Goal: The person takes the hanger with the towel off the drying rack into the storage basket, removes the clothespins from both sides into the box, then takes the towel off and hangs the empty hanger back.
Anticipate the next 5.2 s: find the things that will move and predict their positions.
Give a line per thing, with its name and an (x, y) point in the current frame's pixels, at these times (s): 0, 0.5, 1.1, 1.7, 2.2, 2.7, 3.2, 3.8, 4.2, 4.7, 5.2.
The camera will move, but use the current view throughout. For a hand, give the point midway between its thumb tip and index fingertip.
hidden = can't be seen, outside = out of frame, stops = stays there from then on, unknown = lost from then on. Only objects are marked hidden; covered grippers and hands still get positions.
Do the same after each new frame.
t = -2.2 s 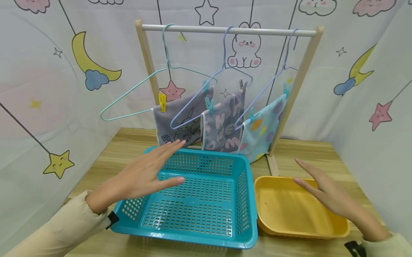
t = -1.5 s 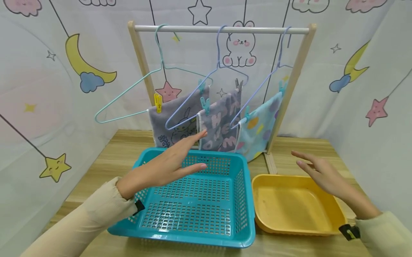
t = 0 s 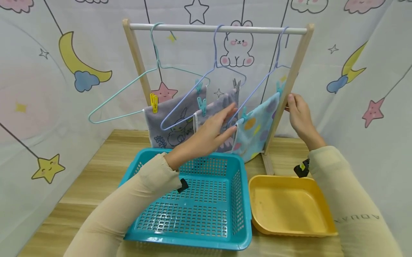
blue wire hanger: (276, 67) (276, 67) (277, 67) (273, 57) (266, 46) (266, 42) (251, 44) (229, 48) (227, 57) (228, 70) (227, 88)
light blue polka-dot towel: (255, 130) (255, 130) (258, 130) (255, 124) (248, 118) (242, 119) (223, 124) (201, 139) (198, 149) (196, 159) (192, 171)
teal clothespin: (280, 88) (280, 88) (280, 88) (279, 81) (273, 75) (274, 72) (260, 79) (246, 90) (246, 101) (248, 114) (248, 132)
teal clothespin: (245, 114) (245, 114) (247, 115) (243, 110) (234, 105) (224, 103) (199, 107) (167, 114) (158, 121) (155, 129) (152, 140)
left hand: (232, 115) (236, 111) (246, 108) (238, 100) (229, 93) (218, 91) (193, 95) (154, 102) (143, 109) (139, 117) (135, 128)
right hand: (282, 96) (280, 88) (281, 89) (280, 91) (280, 91) (280, 91) (279, 90) (278, 90) (293, 93) (309, 105) (267, 134)

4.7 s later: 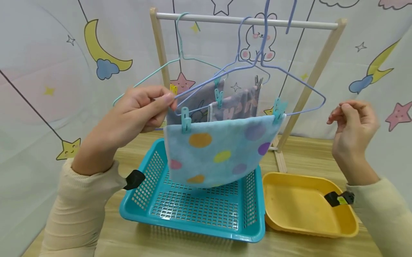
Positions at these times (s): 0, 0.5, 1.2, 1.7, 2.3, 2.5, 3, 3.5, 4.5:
blue wire hanger: (259, 64) (256, 82) (244, 102) (234, 101) (231, 100) (232, 100) (232, 100) (232, 101) (240, 116)
light blue polka-dot towel: (220, 151) (215, 163) (207, 169) (204, 169) (202, 169) (203, 169) (203, 168) (204, 169) (205, 175)
teal clothespin: (279, 110) (276, 128) (265, 141) (259, 146) (257, 150) (261, 156) (285, 170) (274, 202) (274, 202)
teal clothespin: (186, 120) (181, 130) (174, 136) (171, 135) (169, 134) (170, 134) (170, 134) (171, 134) (179, 145)
left hand: (170, 107) (165, 118) (158, 124) (155, 122) (154, 122) (155, 122) (155, 123) (156, 123) (166, 134)
right hand: (336, 104) (293, 131) (262, 138) (257, 146) (255, 152) (259, 157) (280, 170) (288, 178) (219, 146)

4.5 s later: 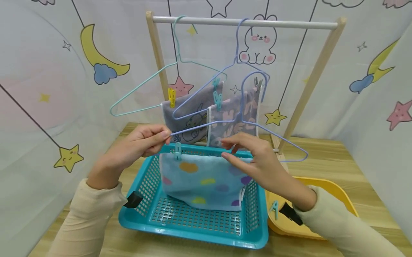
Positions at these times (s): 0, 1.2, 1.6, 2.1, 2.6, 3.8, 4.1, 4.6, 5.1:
blue wire hanger: (239, 120) (242, 134) (245, 136) (243, 134) (242, 132) (239, 128) (239, 129) (239, 129) (237, 125)
teal clothespin: (178, 151) (185, 159) (193, 160) (207, 157) (238, 156) (300, 215) stops
left hand: (164, 140) (171, 150) (173, 152) (172, 151) (172, 149) (168, 147) stops
right hand: (218, 151) (180, 161) (186, 162) (205, 155) (235, 159) (271, 173) (244, 168) (230, 169) (230, 162)

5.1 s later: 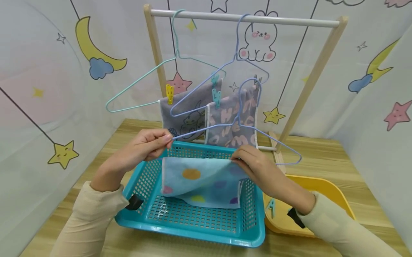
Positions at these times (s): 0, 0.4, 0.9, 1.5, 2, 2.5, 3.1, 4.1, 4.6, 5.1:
blue wire hanger: (236, 124) (235, 120) (234, 119) (237, 88) (236, 106) (234, 109) (236, 107) (245, 94) (255, 80) (265, 66)
light blue polka-dot towel: (205, 181) (209, 172) (218, 164) (224, 145) (220, 161) (209, 199) stops
left hand: (165, 144) (165, 143) (166, 142) (166, 143) (169, 139) (169, 136) (172, 135) (181, 126) (193, 115) (210, 101)
right hand: (228, 161) (229, 144) (240, 123) (268, 89) (254, 111) (230, 145) (248, 151) (299, 119) (304, 89) (302, 89)

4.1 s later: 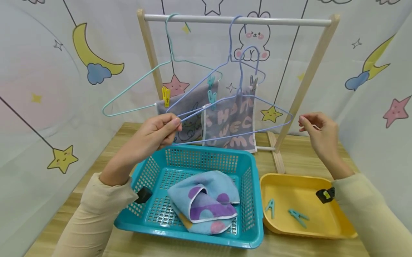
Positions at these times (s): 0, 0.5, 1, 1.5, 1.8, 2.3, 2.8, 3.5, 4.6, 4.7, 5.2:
blue wire hanger: (239, 94) (249, 80) (259, 66) (266, 42) (279, 38) (288, 50) (287, 63) stops
left hand: (175, 129) (187, 117) (203, 102) (212, 83) (230, 77) (246, 86) (248, 98) (239, 96) (194, 85) (195, 90) (192, 94)
right hand: (295, 118) (300, 88) (297, 88) (296, 88) stops

